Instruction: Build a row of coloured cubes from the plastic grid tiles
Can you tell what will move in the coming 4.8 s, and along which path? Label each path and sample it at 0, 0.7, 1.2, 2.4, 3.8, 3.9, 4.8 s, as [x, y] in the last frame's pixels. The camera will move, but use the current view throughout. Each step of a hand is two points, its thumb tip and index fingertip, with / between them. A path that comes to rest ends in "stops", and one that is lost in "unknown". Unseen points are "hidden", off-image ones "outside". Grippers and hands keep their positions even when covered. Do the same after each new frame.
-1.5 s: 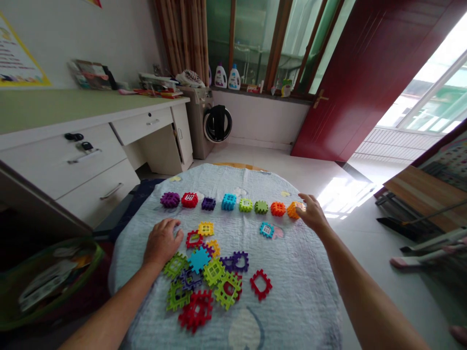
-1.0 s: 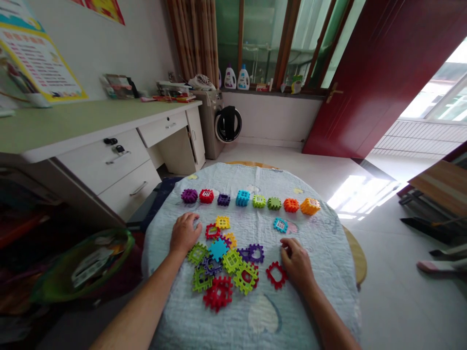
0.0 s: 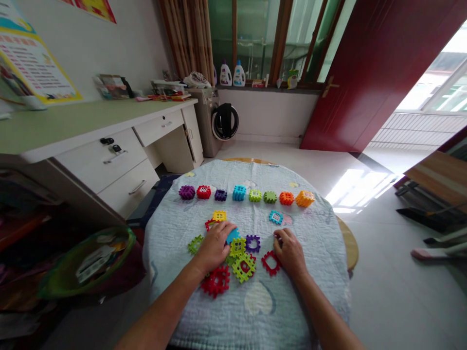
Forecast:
solid cyan tile: [233, 234] [247, 227] [245, 227] [276, 216] [238, 188] stops
cyan frame tile: [276, 217] [276, 217] [276, 217] [276, 219] [238, 191] [238, 191] hidden
lime green window tile: [237, 247] [250, 245] stops
left hand: [225, 245]/[238, 228] [212, 223]/[214, 214] [200, 222]/[200, 217] stops
right hand: [277, 240]/[273, 237] [277, 239]/[273, 237] [250, 233]/[243, 223] [274, 222]/[276, 211] [239, 195]/[239, 184] [239, 196]/[239, 183] [240, 196]/[242, 178]

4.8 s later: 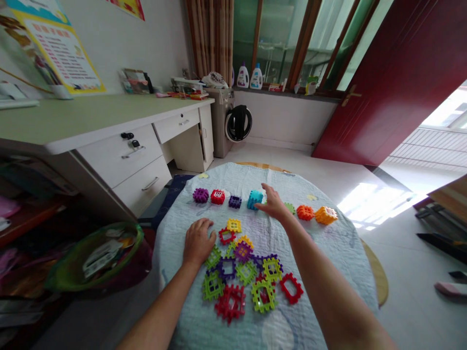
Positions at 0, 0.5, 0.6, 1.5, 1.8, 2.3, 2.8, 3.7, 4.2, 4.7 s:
dark purple frame tile: [228, 267] [228, 267] [228, 267] [228, 267] [228, 267] [228, 267] [228, 253] [229, 270] stops
red window tile: [231, 302] [231, 302] [231, 302] [231, 302] [231, 302] [231, 302] [233, 282] [259, 273] [259, 281] [259, 281]
lime green frame tile: [263, 296] [263, 296] [263, 296] [263, 296] [263, 296] [268, 291] [275, 286] [278, 285] [302, 293] [302, 293]
green window tile: [214, 285] [214, 285] [214, 285] [214, 285] [214, 285] [214, 285] [217, 273] [241, 279] stops
green frame tile: [247, 272] [247, 272] [247, 272] [247, 272] [247, 272] [247, 272] [253, 251] [259, 246] stops
dark purple grid tile: [258, 262] [258, 262] [258, 262] [258, 262] [258, 262] [262, 258] [267, 252] [275, 248] stops
right hand: [258, 206]/[260, 186] [286, 253]/[282, 245] [286, 253]/[282, 248] [288, 253]/[284, 250] [285, 254]/[281, 250] [238, 325]/[236, 276] [227, 293]/[226, 266] [266, 278]/[262, 266] [244, 252]/[241, 239] [257, 241]/[252, 240]

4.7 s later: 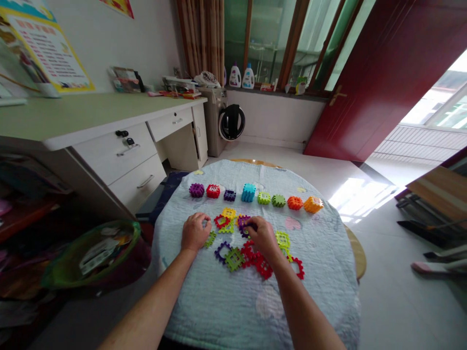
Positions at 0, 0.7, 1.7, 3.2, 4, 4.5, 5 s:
dark purple frame tile: [250, 228] [274, 222] [273, 222] [273, 222] [226, 195] stops
dark purple frame tile: [223, 252] [223, 252] [219, 243] [273, 219] [226, 192] stops
right hand: [250, 228]/[246, 228] [273, 226]/[273, 220] [223, 244]/[218, 239] [274, 228]/[270, 217] [226, 204]/[228, 195] [228, 196]/[229, 189] [227, 197]/[229, 189]

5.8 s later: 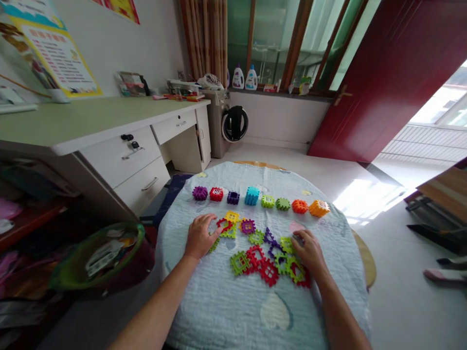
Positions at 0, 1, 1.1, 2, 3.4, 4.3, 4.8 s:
red frame tile: [224, 226] [220, 225] [220, 226] [219, 228] [218, 218] [215, 192] hidden
red window tile: [256, 256] [257, 256] [256, 257] [220, 225] [219, 215] [215, 190] [217, 190]
left hand: [220, 228]/[217, 219] [217, 227]/[214, 224] [215, 226]/[213, 225] [205, 222]/[208, 217] [207, 223]/[210, 217] [211, 227]/[213, 221] [210, 227]/[212, 222]
right hand: [293, 239]/[292, 235] [262, 261]/[255, 248] [259, 264]/[251, 250] [226, 229]/[219, 221] [219, 224]/[220, 214] [214, 197]/[218, 189] [224, 199]/[227, 188]

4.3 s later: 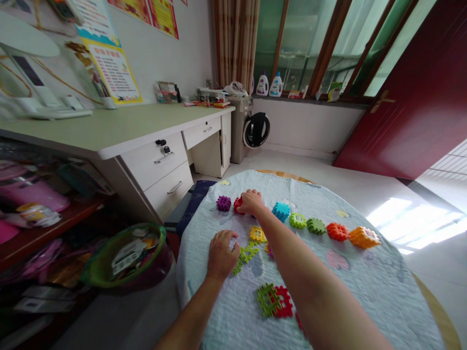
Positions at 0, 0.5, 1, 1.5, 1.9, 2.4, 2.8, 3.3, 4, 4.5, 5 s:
magenta window tile: [271, 250] [271, 250] [271, 250] [271, 250] [276, 249] [238, 227] [225, 229] [225, 218] [224, 199] stops
left hand: [235, 244]/[237, 238] [234, 244]/[237, 238] [239, 244]/[241, 240] [258, 252]/[260, 241] [282, 260]/[285, 249] [242, 224]/[243, 224] [229, 235]/[229, 221] [224, 227]/[228, 215] [220, 204]/[228, 197] [221, 208]/[227, 200] [230, 212]/[235, 196]
right hand: [239, 209]/[243, 201] [251, 214]/[254, 201] [331, 271]/[328, 264] [338, 270]/[332, 271] [338, 270]/[332, 274] stops

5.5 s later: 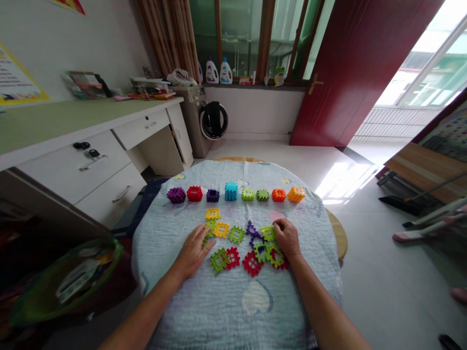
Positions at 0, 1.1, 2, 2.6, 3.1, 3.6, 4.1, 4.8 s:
lime green frame tile: [275, 255] [275, 254] [289, 232] [269, 227] [271, 225] [295, 227] [291, 231] [269, 208]
lime green window tile: [268, 233] [268, 233] [268, 233] [269, 231] [271, 228] [290, 232] [291, 234] [269, 211]
left hand: [209, 241]/[210, 229] [199, 226]/[198, 219] stops
right hand: [275, 225]/[273, 227] [274, 257]/[275, 241] [291, 238]/[285, 232] [269, 227]/[268, 231] [268, 230]/[270, 222] [293, 231]/[292, 220] [290, 239]/[286, 228] [271, 216]/[268, 206]

